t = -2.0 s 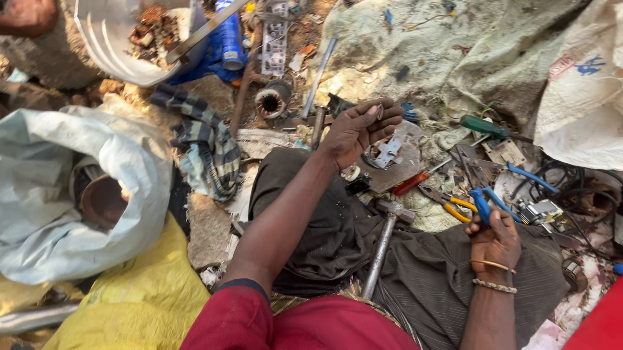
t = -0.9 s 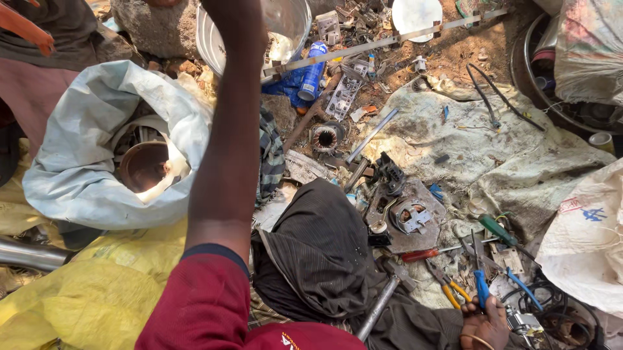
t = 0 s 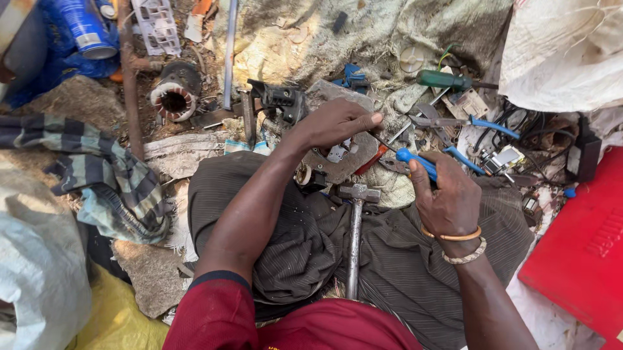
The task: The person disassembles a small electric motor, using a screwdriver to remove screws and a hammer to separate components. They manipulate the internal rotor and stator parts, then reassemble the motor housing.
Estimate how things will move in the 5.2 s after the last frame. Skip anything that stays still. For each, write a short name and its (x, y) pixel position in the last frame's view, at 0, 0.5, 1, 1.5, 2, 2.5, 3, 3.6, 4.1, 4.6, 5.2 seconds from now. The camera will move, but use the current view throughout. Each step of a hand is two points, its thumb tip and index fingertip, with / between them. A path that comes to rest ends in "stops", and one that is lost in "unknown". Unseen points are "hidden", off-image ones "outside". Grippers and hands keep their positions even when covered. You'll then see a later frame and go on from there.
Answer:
blue-handled screwdriver: (407, 157) (394, 152) (389, 153) (386, 148) (385, 150) (383, 149) (386, 146) (390, 142) (381, 139) (368, 55) (359, 41)
left hand: (375, 117)/(376, 127) (364, 110)/(367, 136) (365, 105)/(366, 131) (355, 104)/(357, 129) (353, 104)/(355, 128) (357, 108)/(356, 129) (367, 104)/(363, 128) (371, 107)/(368, 128) (376, 143)/(382, 135) (372, 90)/(358, 81) (364, 73)/(350, 67)
right hand: (413, 162)/(424, 155) (399, 153)/(410, 153) (392, 153)/(404, 154) (386, 150)/(399, 153) (383, 152)/(396, 153) (378, 155)/(392, 150) (383, 159)/(393, 145) (390, 157)/(395, 139) (390, 159)/(383, 141) (365, 119)/(368, 132) (374, 125)/(376, 128)

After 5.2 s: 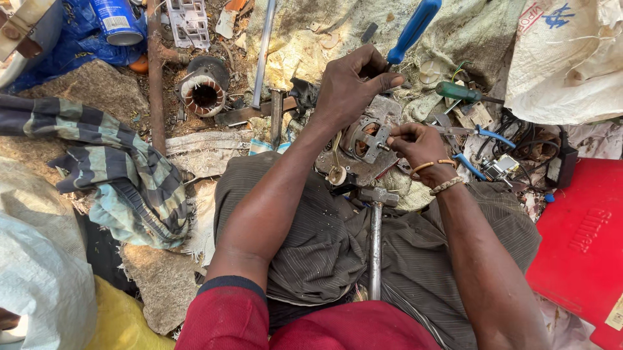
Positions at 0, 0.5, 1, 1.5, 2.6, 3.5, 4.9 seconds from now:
blue-handled screwdriver: (397, 53) (395, 58) (396, 57) (398, 60) (396, 57) (390, 59) (355, 88)
left hand: (401, 83)/(383, 77) (398, 85)/(381, 80) (399, 84)/(381, 78) (399, 85)/(381, 79) (395, 82)/(381, 75) (390, 83)/(373, 77) (362, 108)/(345, 99)
right hand: (389, 135)/(390, 138) (389, 132)/(386, 142) (392, 128)/(391, 134) (406, 112)/(393, 139) (411, 115)/(397, 139) (399, 139)/(399, 136) (311, 217)/(315, 177)

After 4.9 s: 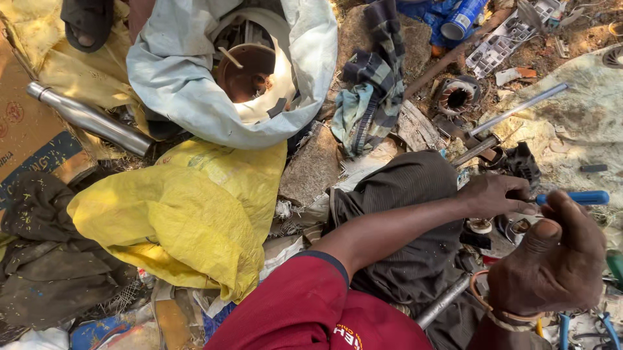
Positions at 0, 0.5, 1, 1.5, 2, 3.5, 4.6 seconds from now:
blue-handled screwdriver: (555, 198) (497, 331) (514, 308) (497, 298) (523, 326) (491, 284) (486, 266)
silver motor end bracket: (516, 227) (516, 227) (509, 233) (586, 229) (484, 232) (480, 233) (479, 235)
left hand: (546, 214)/(533, 198) (499, 296)/(499, 288) (473, 235)/(538, 223) (554, 240)/(588, 192) (464, 187)/(491, 220) (477, 211)/(489, 225) (478, 208)/(486, 225)
right hand: (541, 228)/(563, 211) (493, 333)/(497, 331) (512, 305)/(498, 296) (496, 295)/(485, 287) (514, 331)/(529, 331) (491, 292)/(496, 283) (486, 273)/(487, 274)

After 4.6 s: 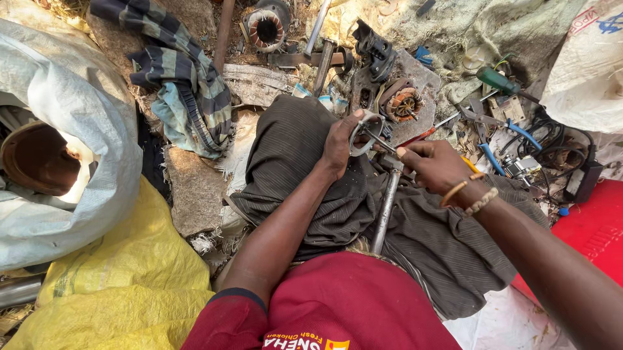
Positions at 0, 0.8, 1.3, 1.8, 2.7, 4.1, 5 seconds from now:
blue-handled screwdriver: (394, 151) (393, 144) (388, 134) (401, 127) (398, 130) (391, 145) (383, 146)
silver motor end bracket: (366, 133) (362, 129) (356, 126) (355, 122) stops
left hand: (354, 109)/(374, 116) (347, 106)/(369, 112) (343, 103)/(366, 112) (339, 100)/(365, 109) (335, 98)/(362, 107) stops
right hand: (396, 158)/(402, 155) (392, 151)/(398, 136) (397, 141)/(397, 138) (402, 131)/(419, 118) (404, 142)/(413, 140) (399, 156)/(410, 144) (387, 160)/(394, 145)

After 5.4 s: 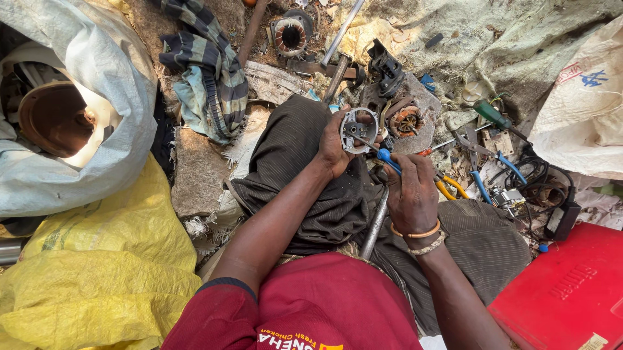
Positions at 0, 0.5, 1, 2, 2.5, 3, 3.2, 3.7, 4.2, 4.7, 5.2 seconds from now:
blue-handled screwdriver: (384, 155) (383, 155) (378, 150) (383, 138) (386, 135) (390, 132) (389, 129) (392, 133) (383, 131) (361, 135) (435, 162)
silver motor end bracket: (358, 130) (360, 129) (361, 131) (364, 128) (367, 130) (370, 129) (369, 129) (366, 130) (366, 132) (373, 123) (354, 125)
left hand: (342, 106)/(370, 118) (343, 107)/(370, 118) (347, 107)/(371, 119) (350, 107)/(373, 117) (351, 105)/(374, 119) (354, 107)/(375, 116) (353, 106)/(373, 116) (352, 104)/(375, 114) (355, 108)/(379, 118) (354, 111)/(367, 110) (330, 99)/(368, 107)
right hand: (386, 169)/(395, 156) (386, 168)/(399, 154) (386, 159)/(383, 151) (358, 135)/(371, 126) (369, 134)/(393, 107) (369, 129)/(384, 108) (368, 130)/(380, 109) (368, 129)/(384, 108) (367, 130)/(375, 127) (363, 140)/(361, 125) (407, 155)/(412, 151)

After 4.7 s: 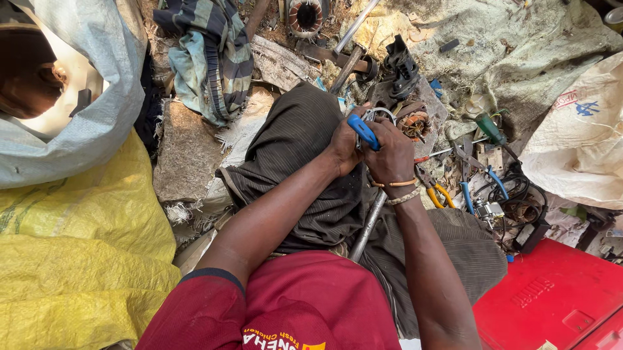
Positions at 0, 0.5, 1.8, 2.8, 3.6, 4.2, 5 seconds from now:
blue-handled screwdriver: (365, 134) (437, 172) (354, 181) (353, 172) (302, 87) (425, 186) hidden
silver motor end bracket: (376, 122) (361, 123) (337, 151) (344, 149) (306, 130) (361, 146) hidden
left hand: (359, 107)/(370, 107) (341, 92)/(379, 107) (316, 118)/(350, 119) (335, 127)/(346, 128) (279, 98)/(309, 105) (335, 113)/(367, 122) (326, 177)/(324, 138)
right hand: (366, 139)/(367, 123) (410, 161)/(415, 158) (346, 160)/(356, 151) (339, 153)/(349, 145) (285, 79)/(297, 43) (402, 176)/(399, 167) outside

